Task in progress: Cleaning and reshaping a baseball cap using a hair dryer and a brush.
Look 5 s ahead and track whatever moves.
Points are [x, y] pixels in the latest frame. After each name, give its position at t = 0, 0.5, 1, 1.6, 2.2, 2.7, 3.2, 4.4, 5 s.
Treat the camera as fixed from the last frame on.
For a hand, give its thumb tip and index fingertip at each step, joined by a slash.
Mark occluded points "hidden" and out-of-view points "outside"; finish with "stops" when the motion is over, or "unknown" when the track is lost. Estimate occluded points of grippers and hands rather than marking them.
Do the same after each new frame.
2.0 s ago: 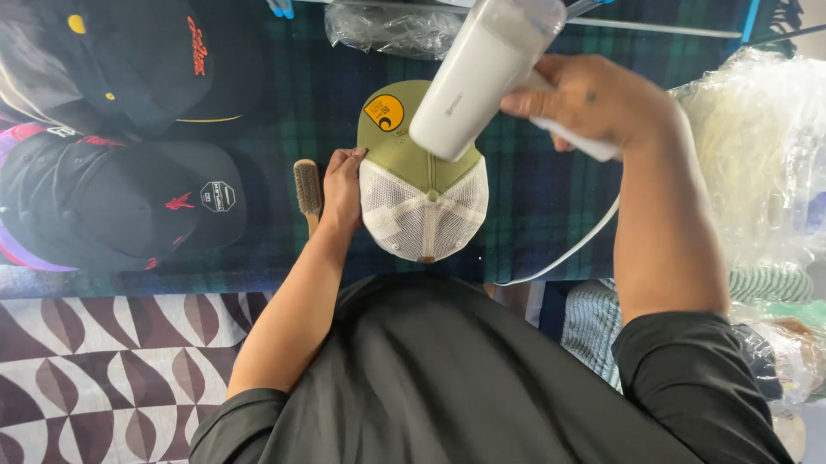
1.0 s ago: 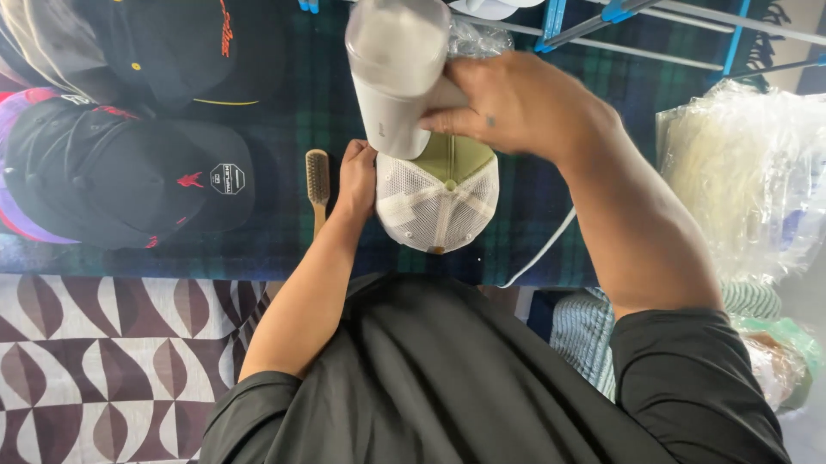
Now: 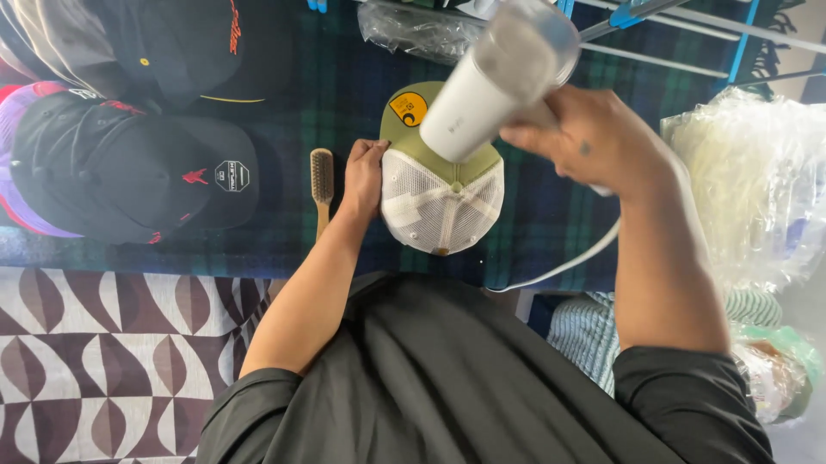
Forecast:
olive and white mesh baseball cap: [440, 174] [443, 171] [447, 151] [447, 151] [433, 173] [435, 165] [437, 168] [437, 168] [470, 167]
white handheld dryer: [497, 80] [506, 64] [589, 78] [344, 60] [447, 30] [318, 137] [644, 202] [575, 174] [595, 209]
left hand: [384, 142]/[383, 152] [383, 143]/[382, 152] [356, 137]/[357, 137] [358, 140]/[358, 153] [412, 97]/[396, 88] [305, 196]/[290, 205] [614, 281]/[603, 238] [349, 169]/[350, 160] [392, 156]/[392, 163]
right hand: [511, 133]/[521, 125] [522, 86]/[534, 96] [568, 129]/[584, 158] [435, 215]/[424, 204] [491, 141]/[480, 135] [489, 136]/[480, 134] [525, 307]/[556, 261] [527, 201]/[561, 188] [537, 156]/[526, 156]

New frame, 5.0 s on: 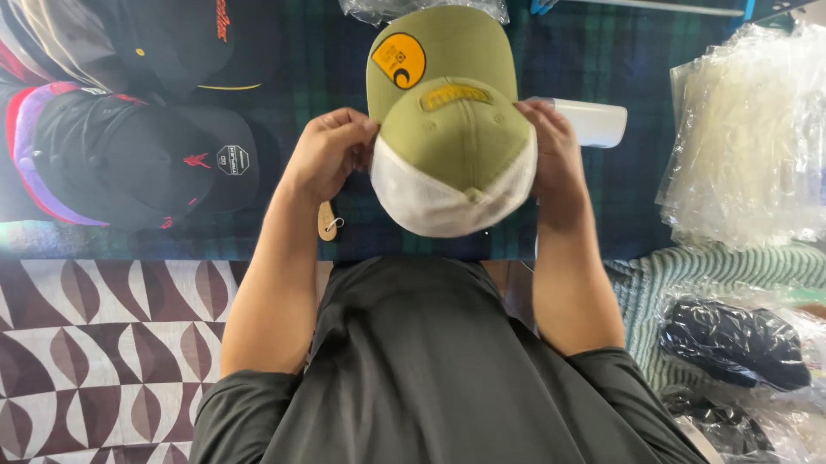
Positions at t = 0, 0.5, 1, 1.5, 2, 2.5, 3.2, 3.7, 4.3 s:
olive and white mesh baseball cap: [448, 122] [400, 80] [434, 100] [431, 82] [428, 170] [423, 166] [422, 177] [423, 175] [424, 171]
left hand: [369, 119]/[370, 127] [364, 142]/[369, 122] [396, 182]/[398, 167] [360, 138]/[360, 133] [367, 237]/[364, 229] [355, 149]/[353, 120] [366, 104]/[391, 100] [368, 111]/[383, 97] [361, 123]/[373, 107]
right hand: [515, 103]/[505, 105] [575, 83]/[561, 95] [449, 168]/[457, 177] [497, 100]/[498, 85] [473, 203]/[480, 186] [499, 144]/[497, 115] [480, 100]/[451, 96] [481, 102]/[452, 96] [492, 108]/[458, 97]

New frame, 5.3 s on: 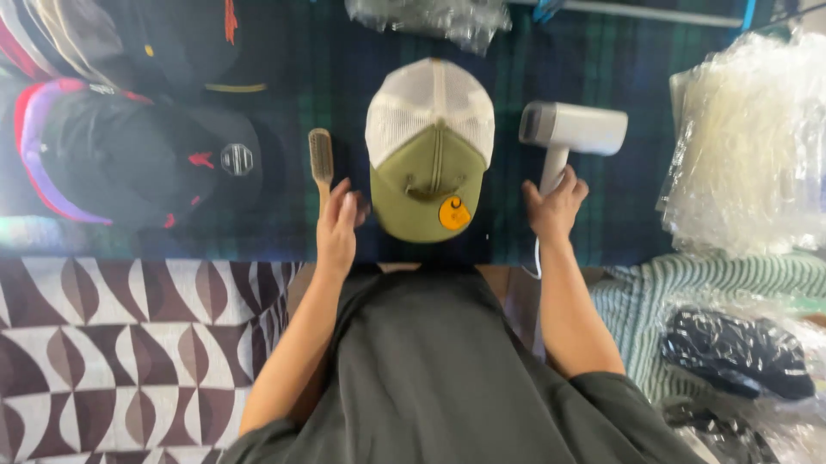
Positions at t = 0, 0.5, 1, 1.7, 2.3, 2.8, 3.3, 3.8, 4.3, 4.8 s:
olive and white mesh baseball cap: [429, 150] [430, 154] [445, 150] [445, 150] [433, 148] [440, 154] [424, 162] [421, 166] [423, 161] [409, 128]
white handheld dryer: [573, 130] [577, 126] [523, 188] [354, 218] [417, 225] [378, 224] [385, 246] [378, 250] [368, 243] [432, 204]
left hand: [351, 193]/[348, 176] [386, 218]/[372, 195] [444, 282]/[450, 247] [358, 277]/[336, 238] [392, 247]/[375, 193] [367, 259]/[346, 213] [371, 255]/[364, 241] [391, 251]/[378, 244] [410, 248]/[385, 220] [412, 229]/[389, 205]
right hand: [529, 180]/[571, 162] [542, 173]/[562, 153] [484, 237]/[482, 212] [475, 133]/[474, 120] [441, 95]/[433, 76] stops

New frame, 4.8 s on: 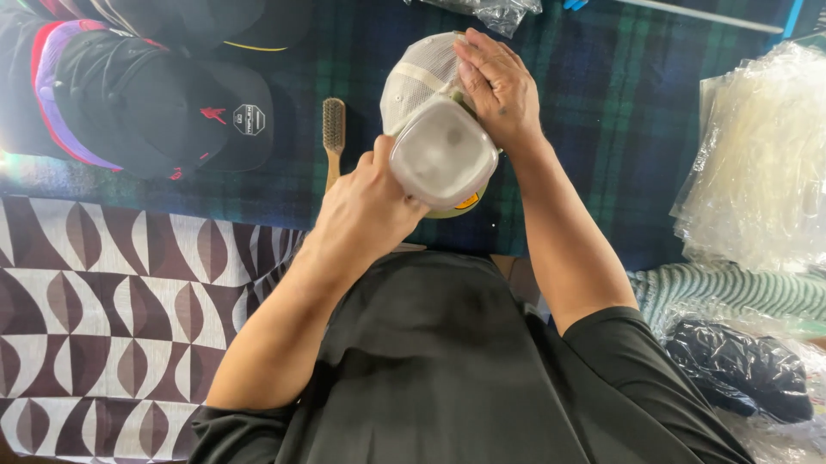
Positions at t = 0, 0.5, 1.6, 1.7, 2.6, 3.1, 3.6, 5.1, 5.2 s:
olive and white mesh baseball cap: [426, 88] [430, 83] [446, 93] [446, 93] [440, 133] [449, 122] [448, 128] stops
white handheld dryer: [441, 155] [445, 154] [444, 162] [466, 165] [520, 168] [500, 228] [475, 240] [432, 236] [411, 235]
left hand: [418, 195]/[397, 169] [427, 191]/[393, 165] [433, 212]/[420, 172] [446, 212]/[429, 175] [438, 93]/[447, 63] [442, 60]/[456, 44] stops
right hand: [464, 69]/[459, 45] [462, 70]/[456, 45] [553, 93]/[539, 81] [550, 180]/[523, 181] [512, 229]/[508, 234] [499, 252]/[506, 233] [499, 250]/[504, 242] [470, 247]/[475, 230] [456, 242]/[457, 226]

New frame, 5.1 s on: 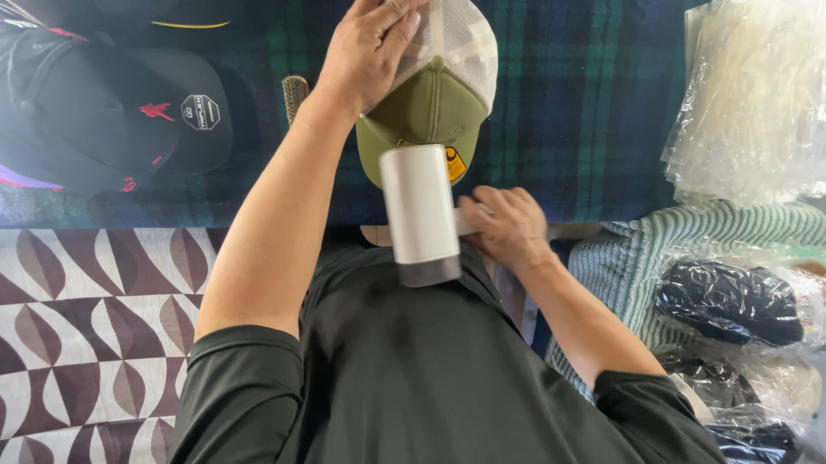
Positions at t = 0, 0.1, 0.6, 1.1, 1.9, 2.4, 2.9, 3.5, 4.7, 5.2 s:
white handheld dryer: [421, 214] [405, 216] [507, 186] [476, 201] [389, 210] [518, 187] [390, 216] [544, 215] outside [583, 71]
left hand: [411, 16]/outside [410, 16]/outside [406, 19]/outside [342, 155]/[371, 147] [326, 161]/[372, 161] [358, 159]/[367, 155] [320, 158]/[364, 156] [356, 110]/[329, 73] outside outside
right hand: [462, 221]/[465, 203] [446, 216]/[446, 201] [527, 207]/[531, 194] [508, 230]/[510, 206] [397, 226]/[420, 196] [533, 180]/[530, 170] [414, 208]/[433, 183] [496, 237]/[511, 218] [556, 106]/[573, 98] [547, 126]/[569, 121]

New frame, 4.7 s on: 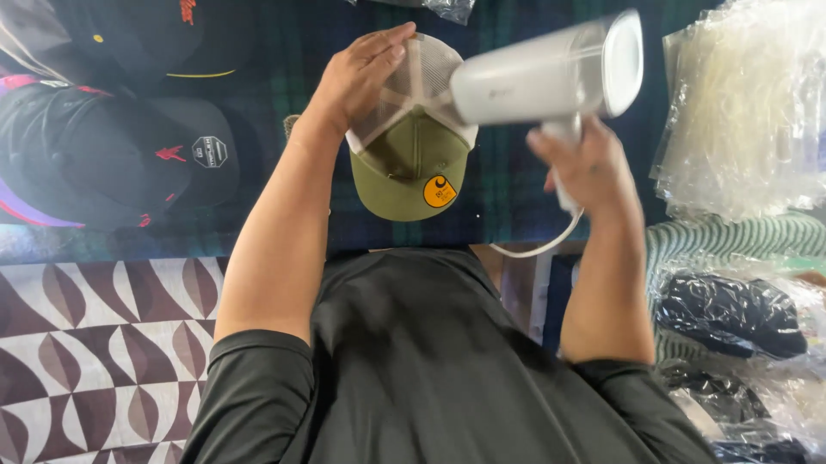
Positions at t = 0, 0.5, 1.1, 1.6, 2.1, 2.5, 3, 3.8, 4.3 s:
olive and white mesh baseball cap: [412, 129] [411, 129] [413, 130] [415, 128] [415, 130] [409, 75] [423, 67] [336, 121] [376, 142]
white handheld dryer: [549, 75] [548, 112] [517, 127] [509, 119] stops
wooden bristle brush: [290, 126] [290, 126] [290, 126] [290, 126] [290, 126] [290, 126] [290, 126] [425, 207] [479, 239]
left hand: [394, 49]/[413, 31] [352, 45]/[377, 47] [338, 131]/[345, 118] [360, 188]/[345, 160] [355, 121]/[348, 96] [338, 72]/[340, 54] [368, 161]/[318, 104] [257, 221]/[241, 204] [334, 235]/[316, 202]
right hand: [533, 139]/[551, 129] [534, 152]/[555, 147] [512, 168]/[537, 151] [456, 178]/[457, 167] [479, 129]/[453, 123] [474, 92]/[460, 85] [487, 127]/[499, 99] [343, 211]/[346, 212] [542, 272]/[526, 228]

